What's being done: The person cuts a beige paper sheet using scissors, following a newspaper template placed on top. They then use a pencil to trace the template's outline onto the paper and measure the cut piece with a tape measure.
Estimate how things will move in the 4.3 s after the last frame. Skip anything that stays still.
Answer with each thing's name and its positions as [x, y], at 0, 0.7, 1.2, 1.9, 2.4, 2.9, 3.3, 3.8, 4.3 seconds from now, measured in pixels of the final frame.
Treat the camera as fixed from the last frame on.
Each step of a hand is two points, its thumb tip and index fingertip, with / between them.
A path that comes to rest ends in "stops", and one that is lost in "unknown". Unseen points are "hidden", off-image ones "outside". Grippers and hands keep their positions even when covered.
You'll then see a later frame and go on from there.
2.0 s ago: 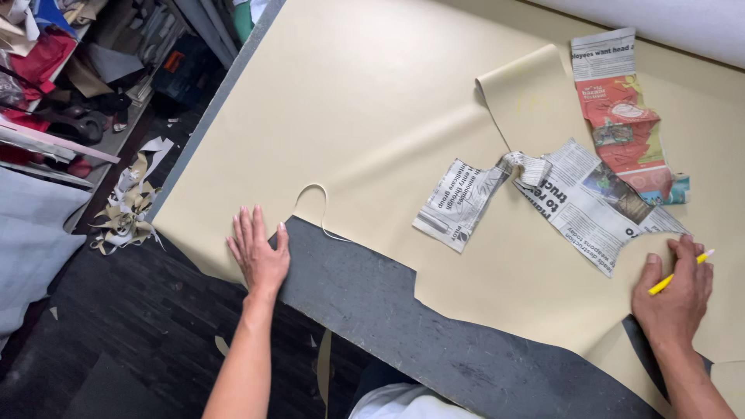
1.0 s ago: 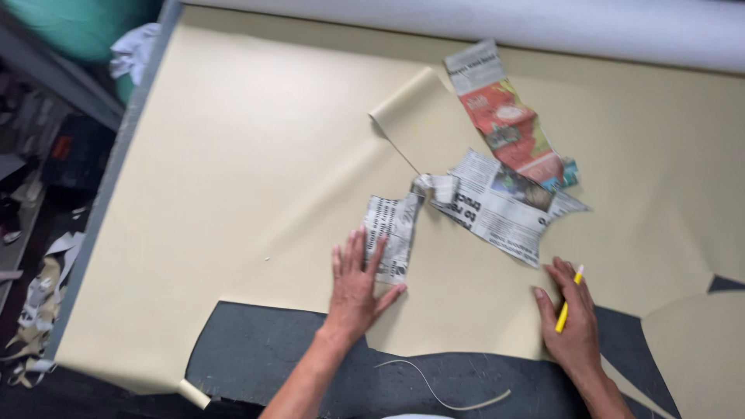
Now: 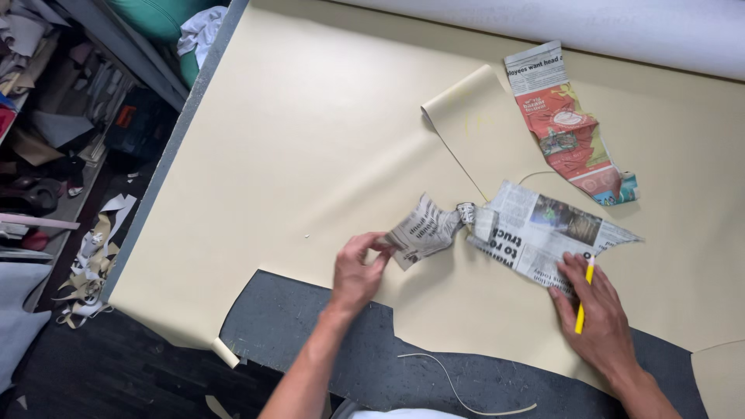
long black-and-white newspaper template: [495, 233] [451, 283] [439, 283] [442, 290] [464, 281] [460, 283] [449, 285] [443, 293] [446, 292]
yellow pencil: [584, 296] [572, 352] [574, 352] [567, 353] [554, 364] [564, 362] [564, 362] [567, 366] [574, 369]
left hand: [393, 252]/[391, 240] [290, 220]/[281, 205] [279, 217]/[284, 212] [331, 242]/[323, 222] [477, 335]/[485, 303] [436, 303]/[432, 267] [414, 294]/[403, 259] [391, 285]/[377, 253] [377, 270]/[363, 240]
right hand: [553, 292]/[561, 264] [541, 345]/[543, 322] [545, 343]/[546, 322] [539, 345]/[538, 322] [526, 356]/[524, 331] [535, 355]/[535, 331] [537, 354]/[533, 331] [538, 356]/[536, 336] [544, 358]/[542, 338]

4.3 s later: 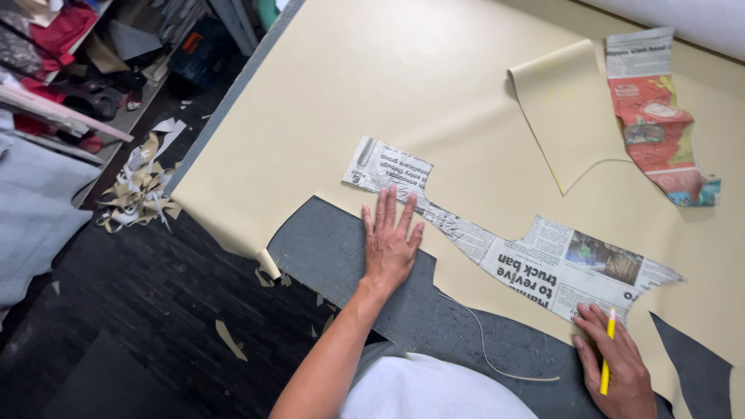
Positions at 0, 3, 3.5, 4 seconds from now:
long black-and-white newspaper template: [495, 253] [522, 249] stops
yellow pencil: [608, 351] hidden [521, 355] [641, 414]
black tape measure with strap: hidden outside [511, 303] [400, 271]
left hand: [422, 224]/[413, 192] outside [488, 314]/[488, 309] [391, 273]/[415, 279]
right hand: [577, 337]/[580, 318] outside [497, 357]/[514, 309] [600, 395]/[658, 370]

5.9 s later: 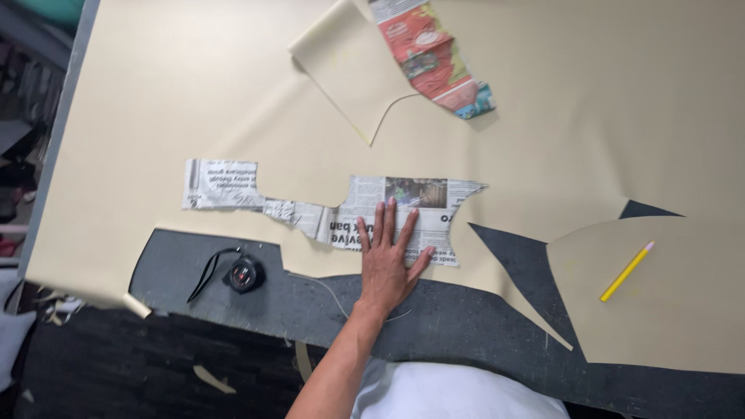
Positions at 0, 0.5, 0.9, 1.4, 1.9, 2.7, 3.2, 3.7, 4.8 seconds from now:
brown long-shackle padlock: [734, 263] [557, 240] [405, 220] [403, 219] [406, 219] [409, 216] [411, 216] [437, 216] [437, 216]
left hand: [433, 251]/[414, 209] [435, 252]/[404, 203] [435, 257]/[368, 200] [332, 233]/[306, 215] [276, 234]/[280, 202] [268, 247]/[274, 207] [270, 241]/[273, 204] [283, 217]/[274, 209] [302, 233]/[304, 228]

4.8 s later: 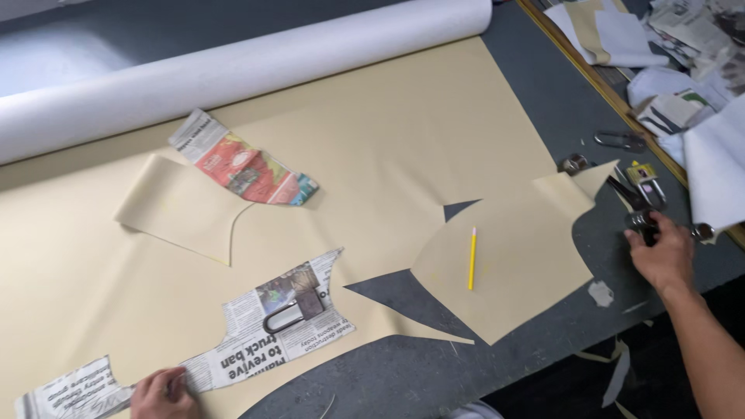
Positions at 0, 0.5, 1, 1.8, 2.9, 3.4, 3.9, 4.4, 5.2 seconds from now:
shiny metal socket: [641, 223] hidden hidden [238, 338] stops
left hand: [180, 374]/[180, 368] [223, 365]/[210, 343] [236, 380]/[221, 342] [221, 384]/[211, 348] [222, 383]/[212, 345] [216, 382]/[209, 347] [187, 363]/[183, 358] [182, 349]/[140, 356] [176, 357]/[136, 366]

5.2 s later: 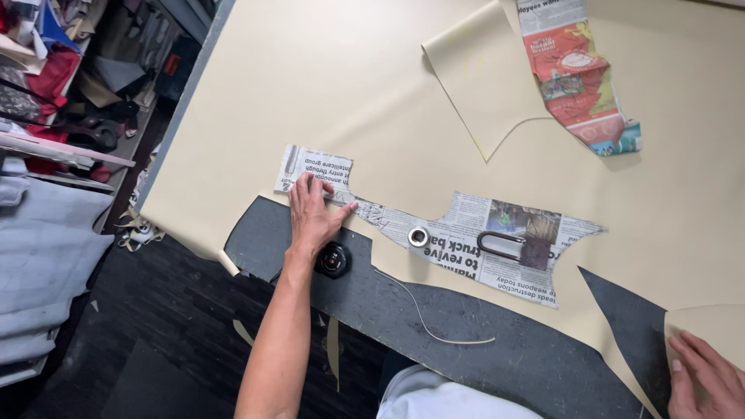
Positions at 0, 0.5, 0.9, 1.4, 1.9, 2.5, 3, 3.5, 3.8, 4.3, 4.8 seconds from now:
shiny metal socket: [418, 236] [418, 236] [418, 236] [418, 236] [425, 238] [432, 239] [441, 244] [457, 250] [450, 251] [470, 255] [470, 255]
left hand: [355, 208]/[328, 192] [361, 213]/[329, 195] [361, 212]/[324, 188] [361, 206]/[306, 164] [359, 206]/[306, 160] [370, 214]/[364, 177] [407, 269]/[420, 231] [406, 267]/[418, 227] [398, 262]/[406, 222] [361, 231]/[364, 220] [357, 221]/[354, 219]
right hand: [681, 363]/[677, 348] [675, 348]/[673, 333] [631, 318]/[630, 304] [368, 205]/[355, 186] [329, 196]/[316, 176] [418, 249]/[426, 214] [427, 246]/[440, 214] [439, 251]/[455, 220] [423, 252]/[439, 215] [374, 243]/[369, 222] [369, 253]/[364, 233]

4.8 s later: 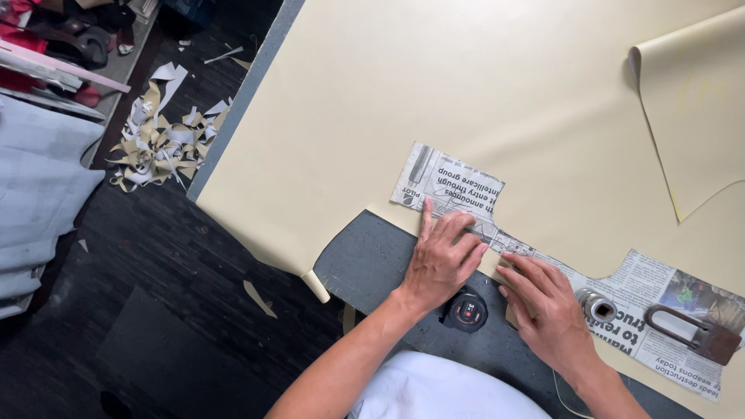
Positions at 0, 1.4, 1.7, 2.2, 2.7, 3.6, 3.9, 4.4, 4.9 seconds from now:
yellow and silver padlock: hidden outside outside outside outside [438, 170] [448, 169] stops
right hand: [503, 293]/[499, 269] outside outside unknown

